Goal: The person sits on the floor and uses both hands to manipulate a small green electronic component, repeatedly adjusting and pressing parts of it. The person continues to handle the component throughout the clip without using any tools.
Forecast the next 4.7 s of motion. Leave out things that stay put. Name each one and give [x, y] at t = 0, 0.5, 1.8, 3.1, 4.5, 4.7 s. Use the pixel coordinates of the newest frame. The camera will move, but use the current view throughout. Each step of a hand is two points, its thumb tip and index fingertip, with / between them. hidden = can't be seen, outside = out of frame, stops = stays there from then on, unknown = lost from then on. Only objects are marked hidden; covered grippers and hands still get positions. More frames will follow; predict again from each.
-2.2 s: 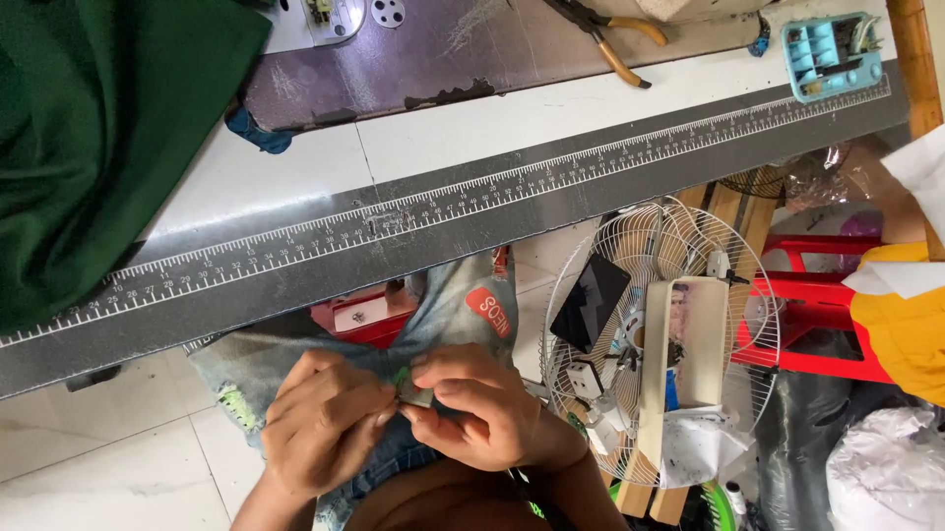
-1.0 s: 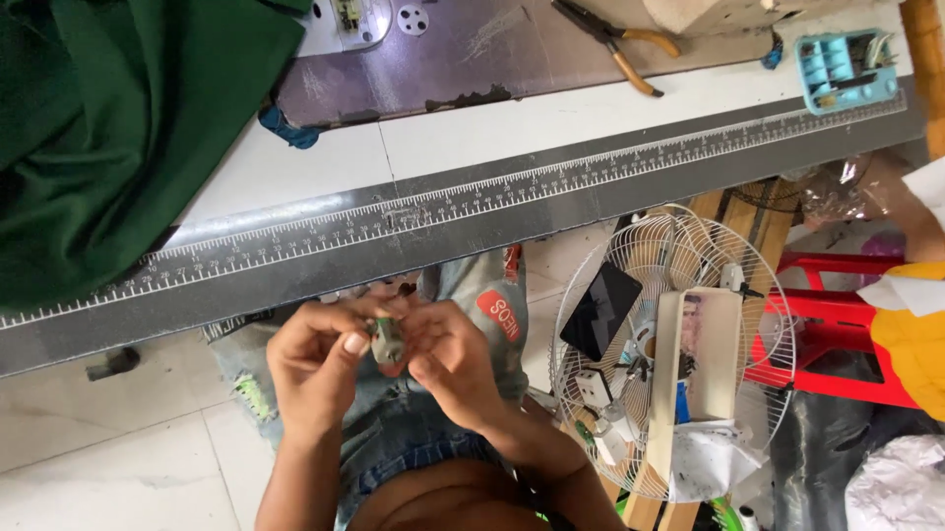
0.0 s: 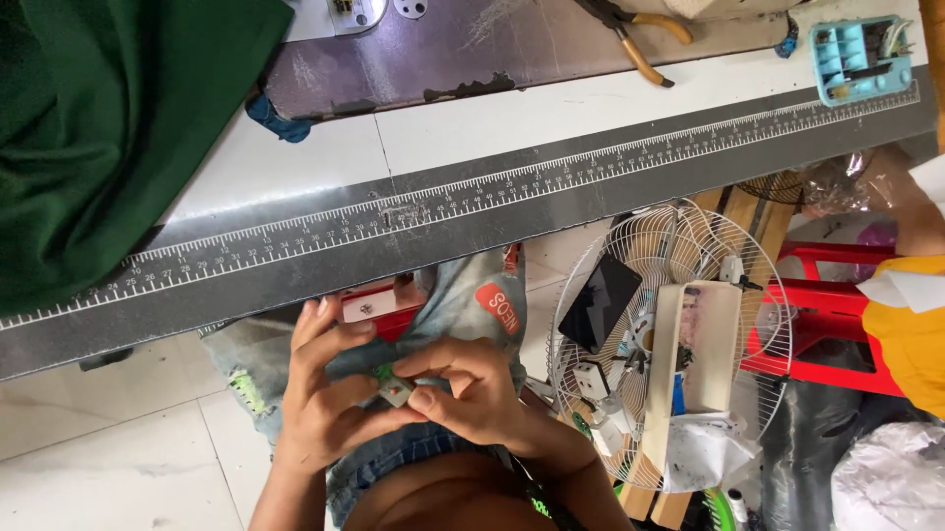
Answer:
small metal motor with green end cap: [393, 386] [379, 424] [384, 444] [376, 425] [349, 428] [343, 430]
left hand: [417, 420]/[375, 385] [392, 441]/[361, 423] [391, 480]/[363, 431] [373, 466]/[360, 411] [339, 480]/[340, 407] [335, 481]/[339, 412]
right hand: [415, 397]/[399, 370] [421, 384]/[377, 350] [379, 414]/[353, 409] [368, 405]/[362, 392] [357, 404]/[369, 381] [358, 405]/[351, 398]

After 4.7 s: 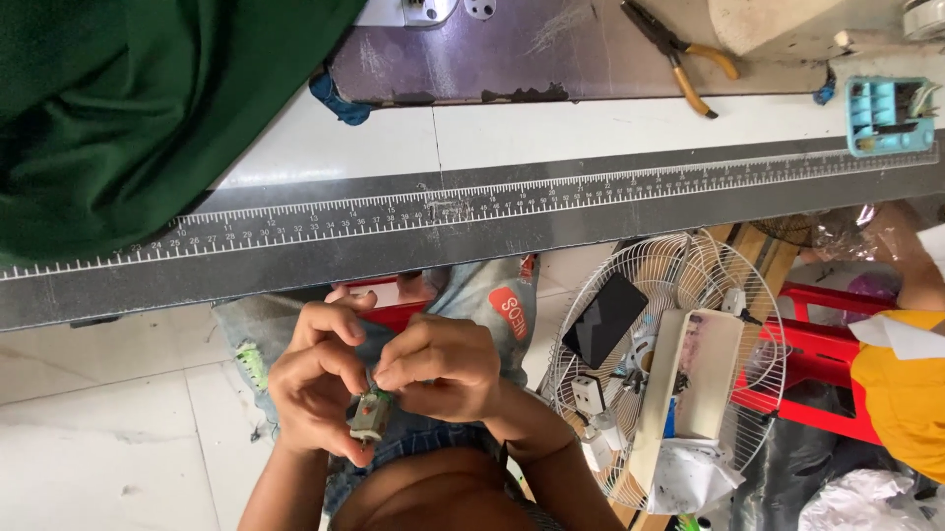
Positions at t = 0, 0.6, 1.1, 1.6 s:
right hand: [389, 390]/[383, 382] [390, 384]/[433, 402] [382, 384]/[382, 379] [412, 405]/[417, 409]

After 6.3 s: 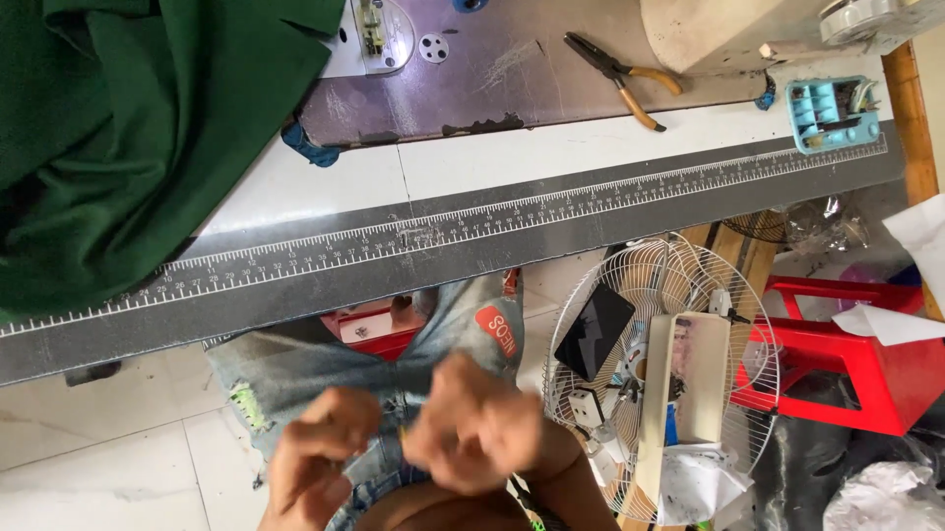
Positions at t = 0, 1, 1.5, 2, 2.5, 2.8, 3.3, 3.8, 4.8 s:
small metal motor with green end cap: hidden hidden hidden hidden [349, 365] [365, 356] [362, 386] [363, 393] [358, 394]
right hand: [461, 447]/[472, 426] [436, 523]/[395, 487] unknown

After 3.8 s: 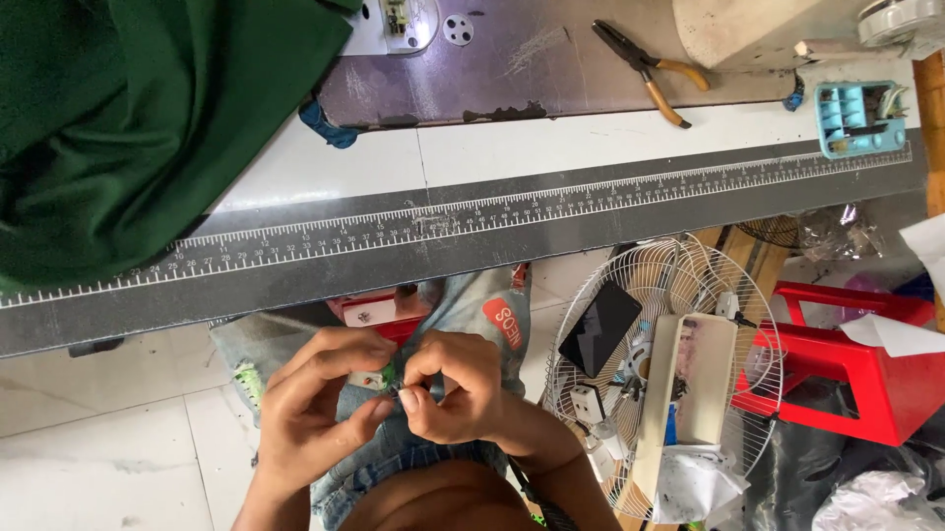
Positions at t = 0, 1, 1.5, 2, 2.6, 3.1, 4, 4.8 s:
left hand: [390, 402]/[383, 364] [372, 405]/[330, 330] [374, 406]/[331, 329] [372, 409]/[332, 331] stops

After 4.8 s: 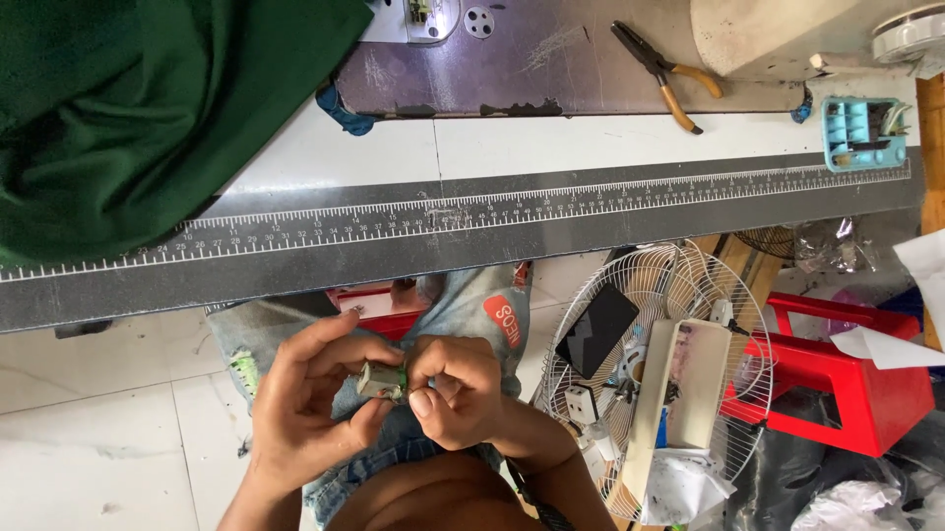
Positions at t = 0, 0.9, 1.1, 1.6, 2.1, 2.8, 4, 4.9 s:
left hand: [384, 404]/[349, 321] [384, 404]/[346, 323] [384, 403]/[348, 323] [383, 401]/[344, 323] [374, 396]/[330, 318] [382, 400]/[328, 324] [387, 399]/[333, 322] [391, 404]/[331, 313]
right hand: [412, 394]/[415, 392] [412, 392]/[415, 391] [412, 392]/[417, 392] [413, 394]/[411, 389] [410, 396]/[407, 377] [412, 382]/[405, 383] [419, 378]/[412, 380] [420, 371]/[416, 376]

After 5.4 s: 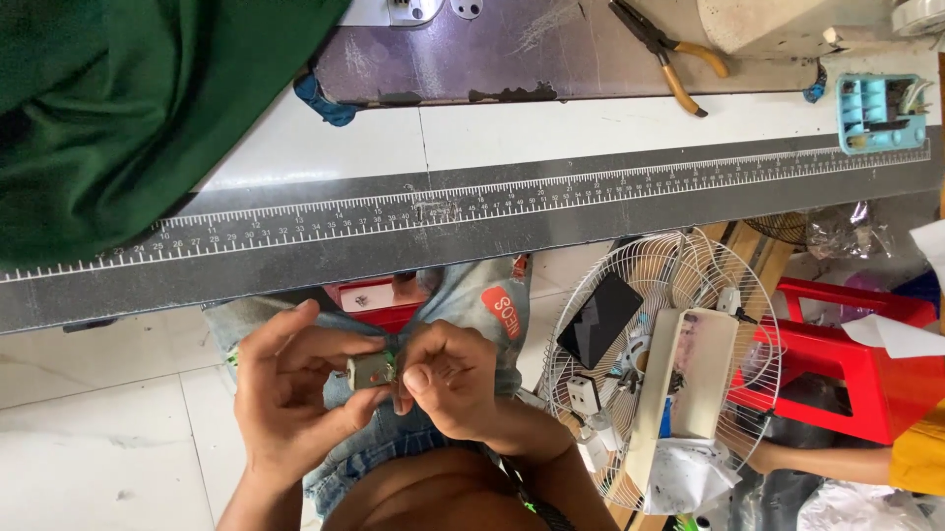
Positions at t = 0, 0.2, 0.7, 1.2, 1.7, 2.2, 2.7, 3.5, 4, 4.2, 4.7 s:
left hand: [378, 401]/[308, 315] [379, 401]/[311, 308] [376, 403]/[315, 314] [372, 408]/[306, 320] [369, 406]/[304, 322] [375, 405]/[309, 325] [374, 403]/[309, 324] [372, 404]/[307, 327] [374, 405]/[318, 360] [374, 404]/[330, 370] [381, 407]/[339, 369]

